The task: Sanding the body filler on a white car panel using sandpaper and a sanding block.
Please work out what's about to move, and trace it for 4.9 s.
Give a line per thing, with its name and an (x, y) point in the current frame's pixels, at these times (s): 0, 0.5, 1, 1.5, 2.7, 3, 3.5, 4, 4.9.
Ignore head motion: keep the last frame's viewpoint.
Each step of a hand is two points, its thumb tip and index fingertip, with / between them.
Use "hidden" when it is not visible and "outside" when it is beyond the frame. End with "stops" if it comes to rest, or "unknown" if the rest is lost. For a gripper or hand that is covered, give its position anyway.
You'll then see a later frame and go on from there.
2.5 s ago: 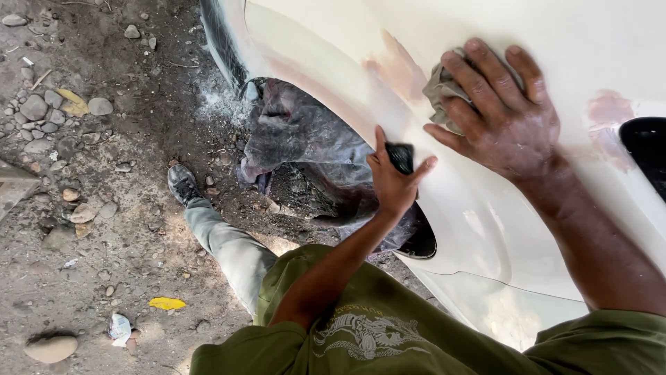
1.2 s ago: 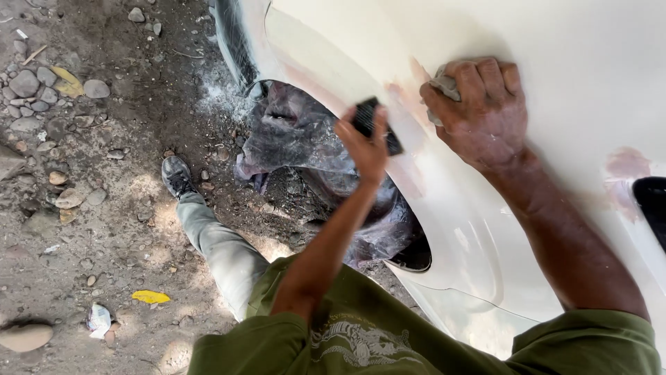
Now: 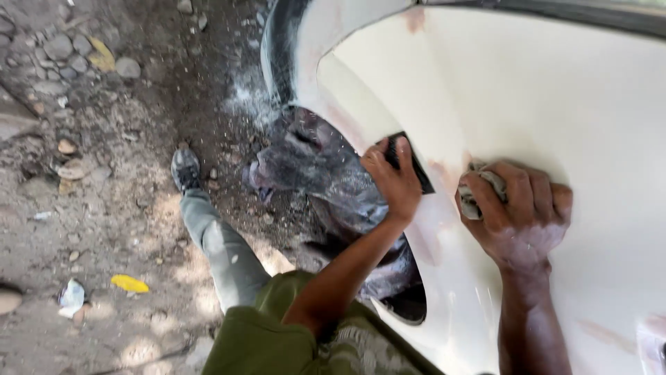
black sanding block with sandpaper: (407, 164) (365, 104) (345, 82) (351, 92) (366, 181) (355, 207) (359, 199) (363, 111) (367, 189)
crumpled grey rag: (481, 193) (483, 192) (483, 184) (479, 189) (386, 221) (375, 249) (381, 225) (465, 258) (378, 237)
left hand: (391, 126)/(371, 129) (353, 77)/(331, 90) (344, 65)/(331, 79) (342, 63)/(329, 76) (376, 177)/(355, 158) (366, 216)/(357, 182) (375, 211)/(350, 190) (376, 112)/(346, 109) (377, 195)/(363, 177)
right hand: (469, 178)/(471, 180) (471, 175)/(473, 178) (469, 175)/(473, 177) (467, 176)/(471, 179) (371, 210)/(376, 201) (369, 227)/(365, 230) (367, 221)/(381, 220) (436, 268)/(442, 220) (358, 239)/(386, 175)

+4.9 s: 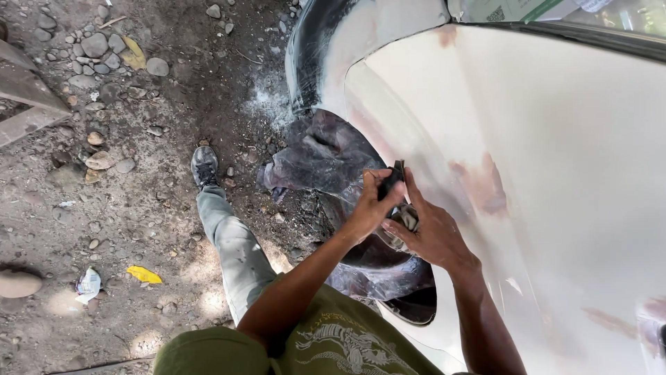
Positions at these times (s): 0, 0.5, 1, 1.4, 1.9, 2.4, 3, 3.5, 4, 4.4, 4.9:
black sanding block with sandpaper: (392, 182) (410, 136) (378, 94) (364, 76) (362, 74) (382, 95) (389, 104) (364, 67) (371, 80) (360, 64) (374, 91)
crumpled grey rag: (402, 224) (503, 240) (514, 248) (508, 239) (510, 240) (498, 227) (495, 218) (492, 217) (532, 189) (536, 199) (535, 198)
left hand: (401, 188)/(387, 172) (419, 132)/(398, 128) (383, 89)/(369, 86) (377, 75)/(361, 83) (373, 70)/(357, 75) (384, 81)/(367, 83) (389, 87)/(371, 85) (372, 64)/(359, 71) (376, 75)/(362, 78) (364, 56)/(349, 64) (376, 80)/(360, 79)
right hand: (384, 225)/(410, 171) (482, 244)/(507, 202) (499, 247)/(521, 211) (499, 243)/(520, 208) (501, 242)/(520, 207) (489, 225)/(512, 198) (490, 218)/(510, 197) (484, 229)/(489, 221) (521, 198)/(523, 182) (509, 206)/(522, 203) (506, 204)/(518, 202)

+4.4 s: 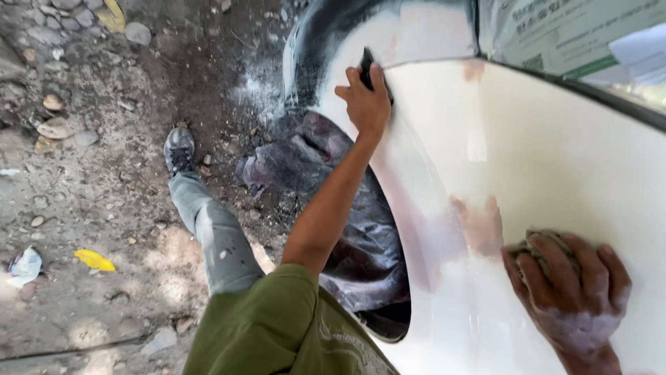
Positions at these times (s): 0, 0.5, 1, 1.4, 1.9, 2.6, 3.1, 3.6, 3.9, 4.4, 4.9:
black sanding block with sandpaper: (371, 76) (382, 106) (372, 89) (382, 112) (378, 83) (389, 117) (364, 77) (379, 99) (389, 117) (370, 81) (420, 164)
crumpled grey rag: (543, 256) (544, 257) (537, 255) (534, 256) (535, 242) (534, 252) (531, 242) (522, 245) (531, 240) (525, 226) (529, 229)
left hand: (378, 69)/(359, 73) (386, 96)/(368, 91) (381, 96)/(363, 91) (386, 101)/(366, 93) (387, 90)/(370, 84) (392, 106)/(373, 97) (372, 72)/(353, 73) (385, 94)/(367, 90) (392, 107)/(374, 100) (379, 91)/(362, 91) (420, 151)/(402, 144)
right hand: (514, 258)/(528, 258) (513, 257)/(527, 258) (510, 258)/(524, 258) (511, 256)/(526, 257) (508, 251)/(526, 254) (508, 252)/(523, 253) (507, 251)/(519, 251) (505, 248)/(520, 251) (504, 247)/(520, 249) (498, 245)/(514, 243) (505, 239)/(515, 239)

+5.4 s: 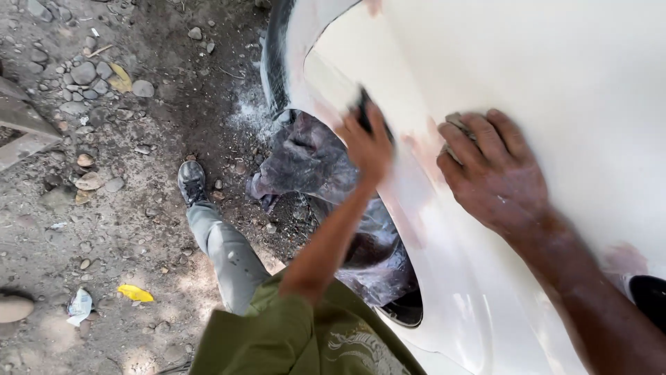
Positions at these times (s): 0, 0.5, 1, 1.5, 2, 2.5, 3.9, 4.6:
black sanding block with sandpaper: (368, 115) (344, 82) (390, 144) (351, 98) (376, 118) (389, 122) (367, 119) (343, 88)
crumpled grey rag: (461, 135) (475, 142) (471, 63) (463, 67) (459, 45) (456, 50) (437, 64) (429, 62)
left hand: (371, 101)/(357, 108) (357, 87)/(341, 97) (383, 117)/(358, 119) (364, 97)/(341, 106) (388, 118)/(362, 120) (388, 111)/(361, 114) (364, 105)/(339, 106) (355, 92)/(337, 88)
right hand: (453, 158)/(457, 153) (459, 166)/(463, 159) (454, 91)/(461, 87) (459, 74)/(463, 76) (460, 71)/(457, 65) (449, 68)/(455, 68) (434, 74)/(435, 71) (428, 71)/(429, 70)

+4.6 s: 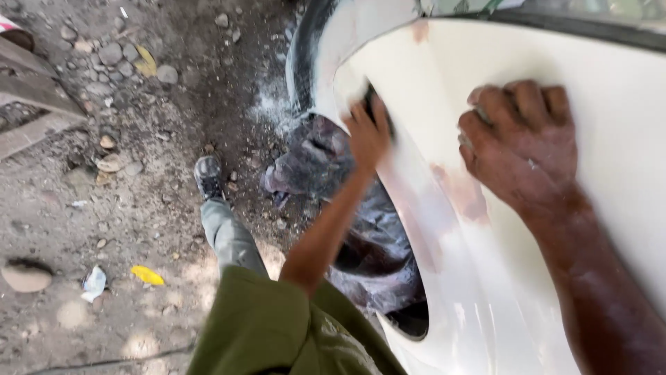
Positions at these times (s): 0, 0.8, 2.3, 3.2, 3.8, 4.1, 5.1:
black sanding block with sandpaper: (375, 108) (382, 114) (389, 129) (426, 180) (389, 146) (373, 130) (416, 189)
crumpled grey rag: (479, 118) (475, 113) (488, 130) (565, 304) (576, 285) (578, 285) (549, 285)
left hand: (387, 114)/(368, 107) (390, 119)/(367, 114) (403, 134)/(385, 135) (426, 166)/(398, 159) (398, 137)/(376, 131) (377, 122)/(355, 119) (424, 183)/(399, 166)
right hand: (477, 126)/(479, 126) (471, 127)/(474, 127) (476, 143)/(472, 145) (545, 316)/(549, 316) (551, 309)/(564, 310) (542, 315)/(558, 318) (541, 297)/(546, 298)

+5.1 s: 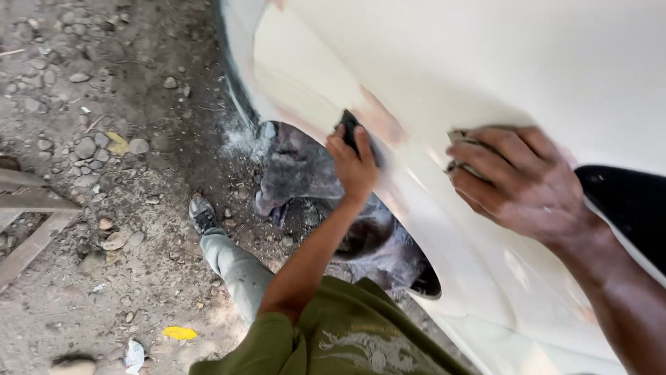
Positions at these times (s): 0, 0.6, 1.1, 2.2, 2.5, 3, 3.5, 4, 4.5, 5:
black sanding block with sandpaper: (355, 135) (341, 111) (347, 130) (332, 127) (362, 142) (331, 118) (309, 94) (348, 128) (296, 91) (350, 136)
crumpled grey rag: (464, 153) (467, 154) (467, 134) (463, 137) (463, 137) (455, 153) (452, 154) (450, 154) (447, 157) (444, 153)
left hand: (354, 125)/(334, 122) (332, 103)/(323, 111) (338, 114)/(311, 116) (347, 125)/(328, 112) (353, 121)/(330, 114) (335, 110)/(321, 114) (332, 106)/(313, 102) (348, 118)/(329, 110) (317, 96)/(303, 96) (341, 117)/(332, 117)
right hand: (464, 169)/(465, 166) (464, 172)/(467, 169) (458, 172)/(473, 170) (435, 174)/(461, 163) (462, 157)/(463, 150) (453, 171)/(456, 166) (448, 168)/(450, 168) (446, 165)/(448, 167) (443, 166)/(445, 166) (442, 160)/(444, 163)

